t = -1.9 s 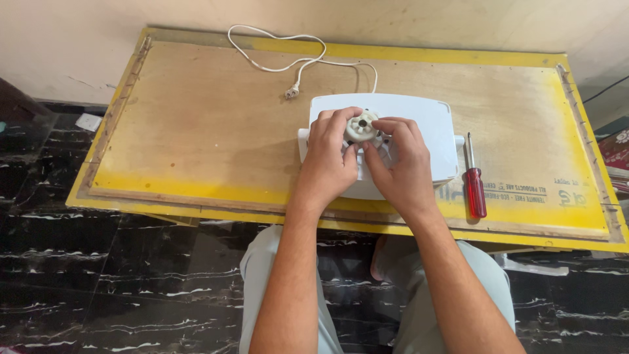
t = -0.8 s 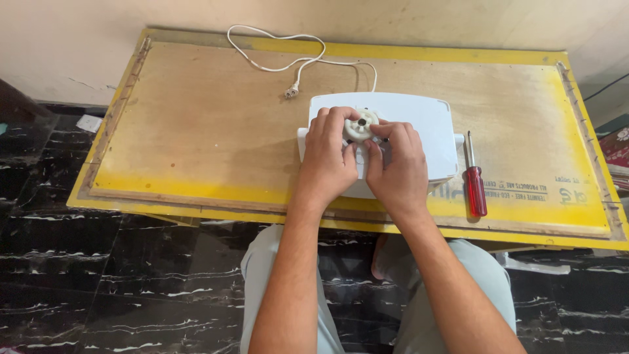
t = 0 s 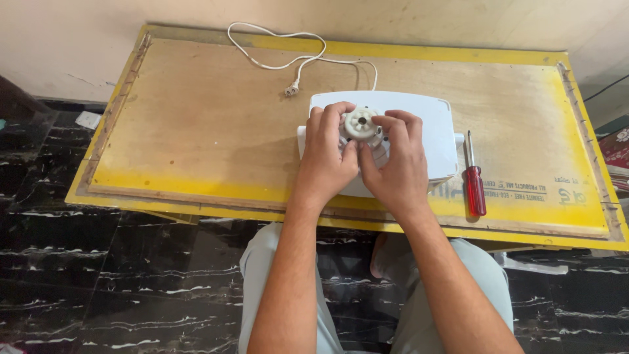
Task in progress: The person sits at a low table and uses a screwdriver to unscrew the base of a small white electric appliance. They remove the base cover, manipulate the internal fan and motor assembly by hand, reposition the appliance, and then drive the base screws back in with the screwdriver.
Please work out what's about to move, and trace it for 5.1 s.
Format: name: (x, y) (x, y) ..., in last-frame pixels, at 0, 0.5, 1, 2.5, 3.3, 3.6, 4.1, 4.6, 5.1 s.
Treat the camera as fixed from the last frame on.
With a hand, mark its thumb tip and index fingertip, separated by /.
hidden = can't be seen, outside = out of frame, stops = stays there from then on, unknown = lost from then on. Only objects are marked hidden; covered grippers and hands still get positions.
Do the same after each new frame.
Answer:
left hand: (353, 143)/(352, 109) (344, 140)/(350, 107) (344, 141)/(350, 105) (355, 146)/(355, 111) (377, 158)/(359, 103) (377, 157)/(359, 102) (377, 159)/(359, 104) stops
right hand: (363, 145)/(378, 118) (359, 144)/(378, 122) (359, 142)/(377, 121) (364, 144)/(384, 124) (376, 212)/(391, 181) (372, 210)/(392, 179) (379, 213)/(403, 175) (370, 219)/(413, 181) (379, 216)/(414, 178)

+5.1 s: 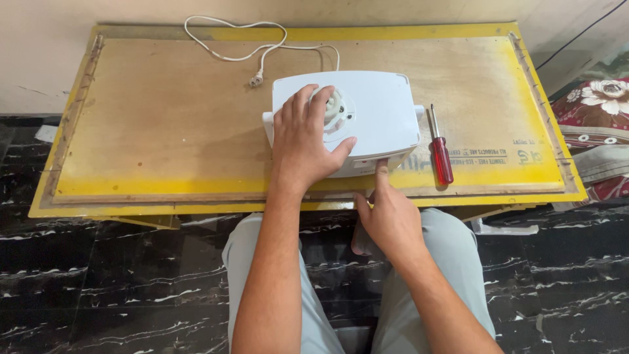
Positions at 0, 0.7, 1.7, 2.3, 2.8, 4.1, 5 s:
left hand: (353, 143)/(329, 88) (352, 143)/(328, 88) (353, 144)/(329, 88) (353, 145)/(330, 88) (355, 147)/(331, 88) (353, 147)/(331, 87) (366, 162)/(350, 99)
right hand: (358, 197)/(388, 157) (348, 204)/(393, 156) (340, 211)/(372, 161) (349, 209)/(380, 162) (350, 209)/(380, 162) (355, 206)/(393, 160) (357, 207)/(392, 162)

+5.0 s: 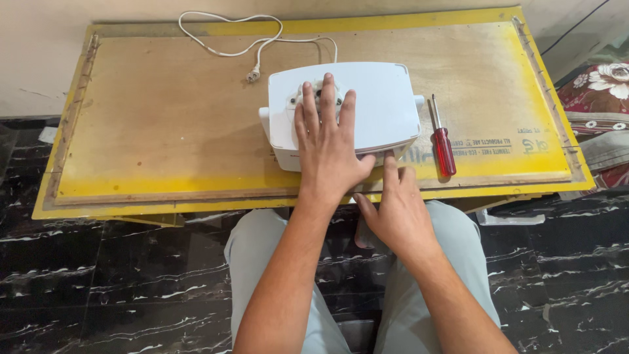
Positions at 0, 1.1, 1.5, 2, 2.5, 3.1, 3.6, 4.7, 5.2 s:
left hand: (367, 156)/(349, 91) (363, 150)/(355, 105) (362, 154)/(357, 108) stops
right hand: (359, 201)/(394, 154) (360, 205)/(397, 150) (352, 206)/(393, 152) (356, 202)/(400, 148) (353, 203)/(402, 147) (356, 203)/(395, 149) (358, 209)/(389, 149) (351, 205)/(378, 153) (361, 209)/(393, 148)

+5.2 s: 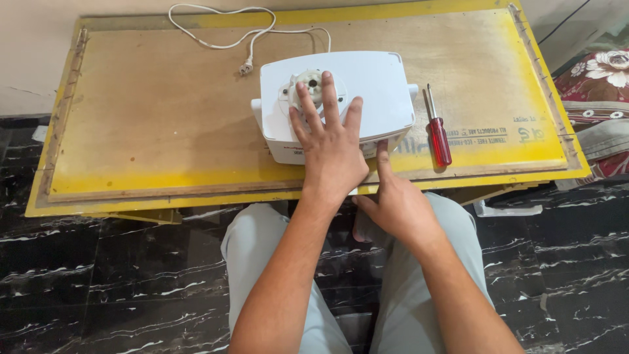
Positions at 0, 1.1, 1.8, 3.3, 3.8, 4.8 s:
left hand: (371, 144)/(356, 98) (346, 151)/(343, 102) (320, 128)/(286, 93) (300, 120)/(251, 85) (292, 106)/(265, 99) (275, 111)/(277, 109)
right hand: (358, 202)/(389, 140) (349, 206)/(383, 141) (346, 202)/(375, 141) (364, 170)/(374, 156) (401, 95)/(412, 102) (417, 100)/(391, 95)

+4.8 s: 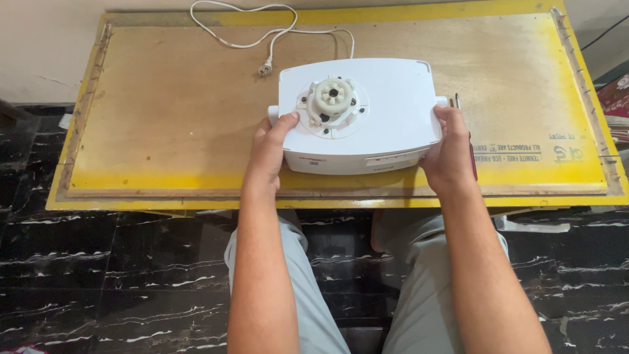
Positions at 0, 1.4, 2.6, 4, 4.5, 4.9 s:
white electric mixer base: (358, 114) (367, 131) (373, 133) (373, 122) (379, 123) (377, 125)
left hand: (291, 113)/(294, 110) (291, 104)/(288, 109) (292, 97)/(307, 113) (281, 93)/(317, 105) (287, 94)/(321, 124) (300, 98)/(310, 80)
right hand: (441, 109)/(414, 101) (468, 95)/(432, 88) (467, 98)/(436, 92) (462, 100)/(445, 104) (472, 99)/(451, 106) (471, 99)/(451, 109)

